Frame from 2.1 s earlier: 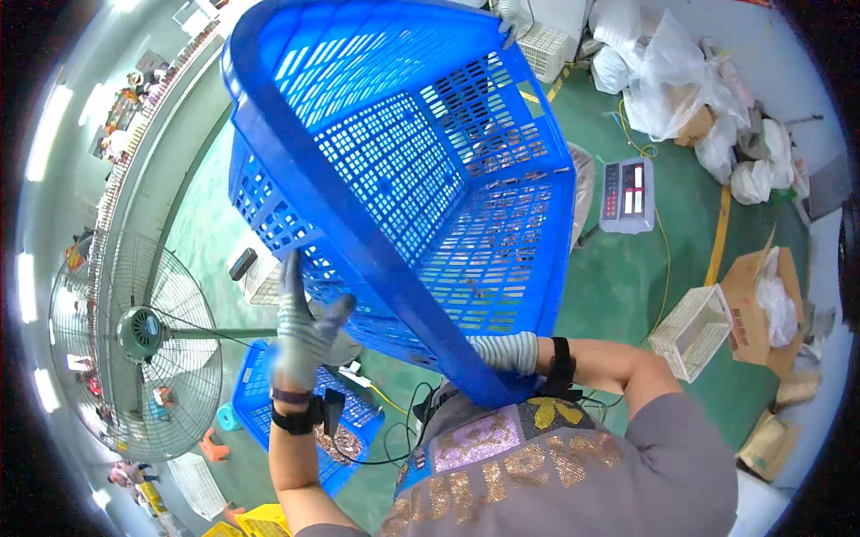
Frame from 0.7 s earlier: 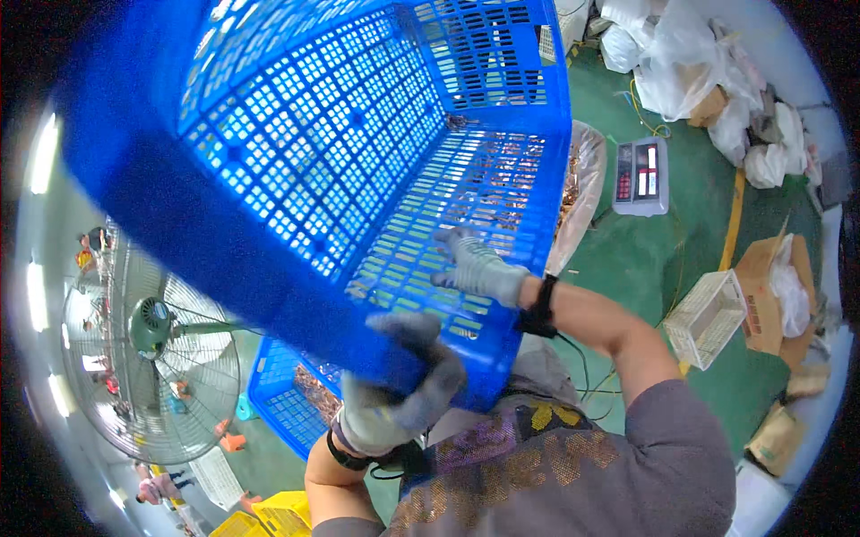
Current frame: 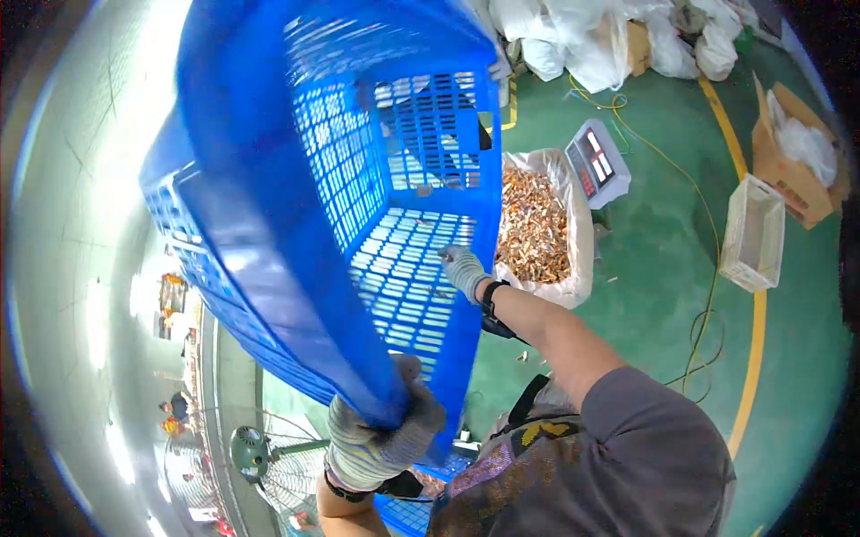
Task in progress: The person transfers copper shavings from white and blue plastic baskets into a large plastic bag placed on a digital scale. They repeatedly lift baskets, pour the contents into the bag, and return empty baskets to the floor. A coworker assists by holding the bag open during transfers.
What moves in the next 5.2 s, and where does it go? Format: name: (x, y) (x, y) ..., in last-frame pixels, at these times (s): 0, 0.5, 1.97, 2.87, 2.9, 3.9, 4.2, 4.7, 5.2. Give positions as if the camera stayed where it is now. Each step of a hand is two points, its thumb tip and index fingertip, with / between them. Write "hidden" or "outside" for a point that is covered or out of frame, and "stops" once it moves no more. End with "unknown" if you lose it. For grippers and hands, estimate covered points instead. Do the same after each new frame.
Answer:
empty blue plastic basket: (349, 215) (380, 182) (331, 238) (345, 212) (343, 216) (360, 265) (336, 300) (418, 357) (445, 491)
left hand: (427, 402)/(400, 363) (442, 377)/(418, 334) (384, 383)/(368, 358) (379, 348)/(369, 332) (387, 349)/(378, 333) (446, 449)/(418, 391) (445, 431)/(455, 393) (517, 377)/(522, 353) (623, 483)/(598, 454)
right hand: (438, 261)/(439, 258) (440, 298)/(436, 295) (500, 259)/(497, 261) (498, 321)/(505, 301) (493, 332)/(501, 308) (419, 440)/(409, 393) (438, 446)/(418, 406) (554, 404)/(527, 387) (628, 425)/(601, 419)

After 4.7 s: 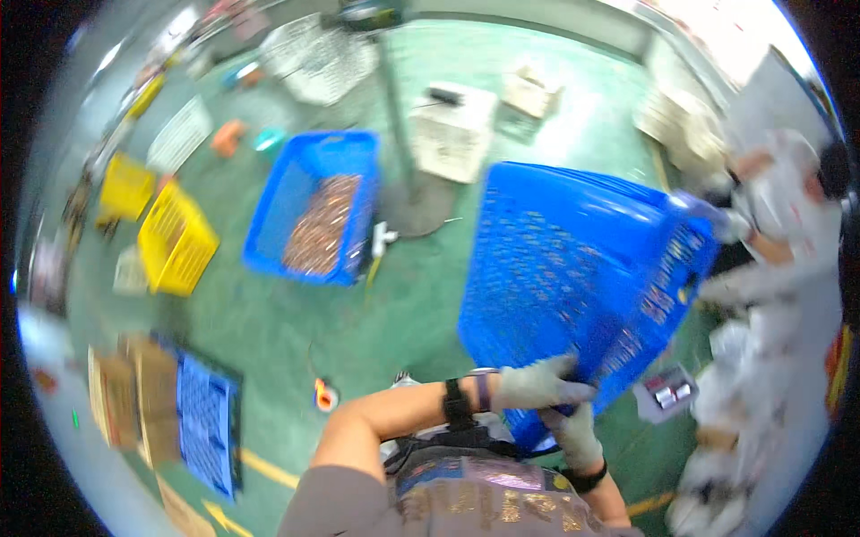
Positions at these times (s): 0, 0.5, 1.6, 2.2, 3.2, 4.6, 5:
empty blue plastic basket: (578, 289) (524, 269) (194, 426) (154, 402) (180, 209) (305, 63) (331, 56)
left hand: (588, 394)/(588, 383) (542, 499)/(546, 470) (217, 536)/(213, 514) (147, 468)/(144, 444) (120, 270)/(129, 253) (231, 64)/(245, 61) (273, 41)/(285, 42)
right hand: (541, 408)/(550, 382) (528, 468)/(531, 447) outside/(211, 511) (155, 469)/(151, 448) (129, 275)/(138, 267) (236, 74)/(247, 76) (273, 53)/(283, 53)

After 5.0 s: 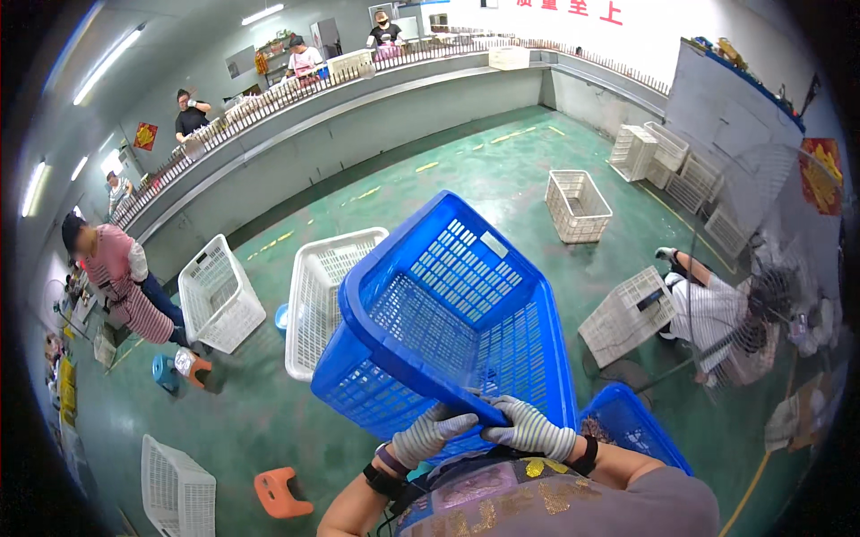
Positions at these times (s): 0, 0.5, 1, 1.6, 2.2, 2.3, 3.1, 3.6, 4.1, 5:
empty blue plastic basket: (443, 333) (436, 229) (434, 216) (453, 210) stops
blue plastic basket with copper shavings: (629, 430) (629, 430) (629, 430) (629, 430) (629, 430) (629, 430) (629, 430) (629, 430) (629, 430) (585, 494)
left hand: (472, 421)/(478, 398) (454, 240)/(464, 238) (456, 223)/(457, 233) (468, 262)/(469, 266) (512, 346)/(507, 348) (522, 363)/(518, 364) (597, 495)/(591, 496) (558, 516)/(554, 516) (634, 524)/(632, 523) (657, 510)/(652, 504)
right hand: (485, 438)/(485, 418) (482, 259)/(479, 244) (530, 248)/(537, 253) (395, 418)/(396, 423) (384, 470)/(381, 469) (390, 483)/(388, 481) outside unknown

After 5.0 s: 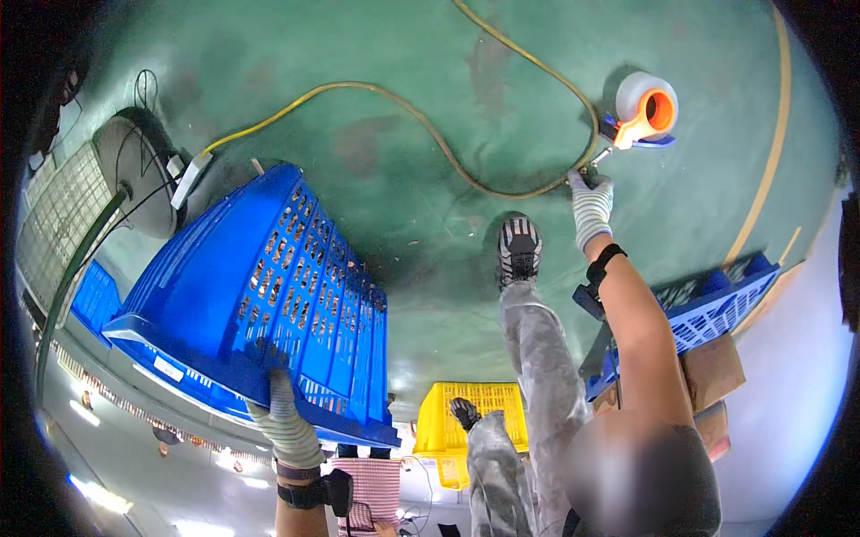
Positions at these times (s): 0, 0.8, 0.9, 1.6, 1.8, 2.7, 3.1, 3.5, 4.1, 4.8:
blue plastic basket with copper shavings: (262, 315) (264, 305) (265, 305) (265, 304) (265, 305) (269, 307) (267, 315) (264, 321) (259, 328) (212, 401)
small bunch of copper scraps: (586, 169) (593, 171) (596, 165) (577, 182) (570, 184) (574, 177) (579, 184) (567, 179) (576, 198) hidden
left hand: (276, 373)/(260, 350) (281, 372)/(262, 350) (281, 372)/(261, 351) (278, 373)/(260, 351) (276, 373)/(258, 351) (271, 367)/(255, 348) (274, 366)/(258, 341) (278, 365)/(259, 341) (279, 361)/(262, 338) (317, 345)/(278, 306)
right hand: (570, 172)/(585, 176) (583, 175)/(587, 166) (586, 174)/(591, 162) (569, 184)/(588, 170) (568, 187)/(578, 176) (574, 177)/(581, 169) (573, 183)/(579, 181) (566, 177)/(576, 170) (571, 192)/(579, 182) (473, 472)/(469, 440)

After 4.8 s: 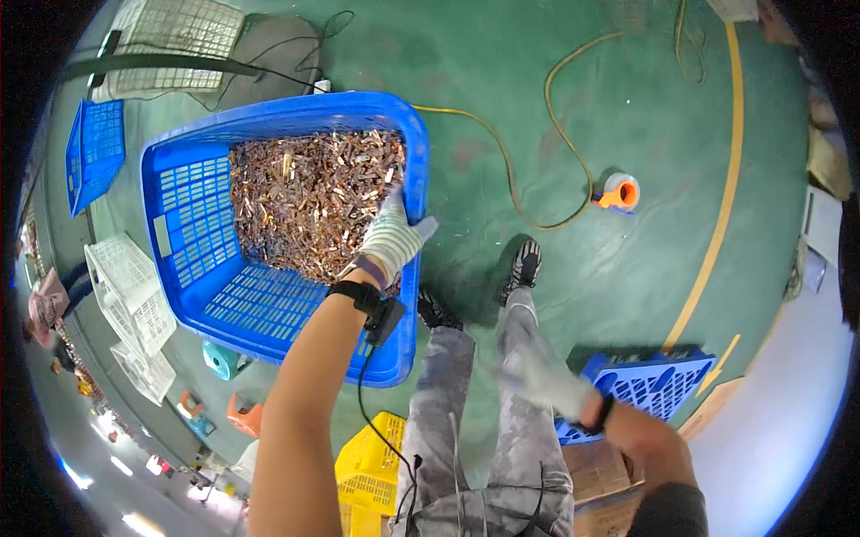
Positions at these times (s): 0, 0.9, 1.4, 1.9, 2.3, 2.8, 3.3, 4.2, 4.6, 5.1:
blue plastic basket with copper shavings: (285, 228) (267, 266) (281, 245) (292, 342) (385, 387) (441, 390) (717, 506) hidden hidden hidden
left hand: (428, 222)/(402, 194) (342, 361)/(337, 349) (405, 406)/(405, 394) (400, 454)/(412, 437) (435, 451)/(426, 440) (433, 459)/(419, 449) outside unknown
right hand: (501, 377)/(515, 324) (330, 234)/(308, 207) (426, 275)/(429, 271) (463, 412)/(460, 393) (541, 458)/(537, 430) (569, 480)/(569, 453) (663, 527)/(673, 493) unknown

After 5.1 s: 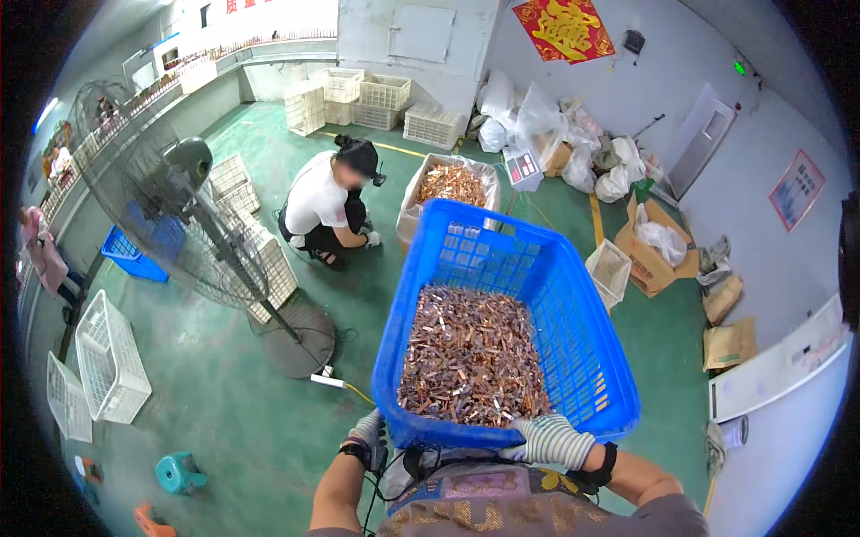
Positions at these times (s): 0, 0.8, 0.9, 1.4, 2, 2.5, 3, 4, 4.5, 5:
blue plastic basket with copper shavings: (494, 329) (451, 263) (449, 256) (451, 235) (453, 196) (466, 184) (478, 163) (494, 139) (504, 140) (502, 133)
left hand: (379, 410)/(389, 420) (376, 367)/(389, 375) (379, 361)/(391, 368) (377, 339)/(391, 344) (352, 279)/(369, 285) (355, 234)/(363, 247) (352, 168)/(358, 184) (392, 91)/(387, 110) (443, 54)/(427, 72) (444, 42)/(432, 59)
right hand: (499, 458)/(519, 437) (529, 343)/(525, 325) (535, 325)/(527, 309) (537, 276)/(526, 267) (516, 203)/(514, 192) (539, 208)/(533, 196) (541, 166)/(536, 161) (559, 180)/(552, 172) (556, 190)/(547, 186) (547, 178)/(541, 174)

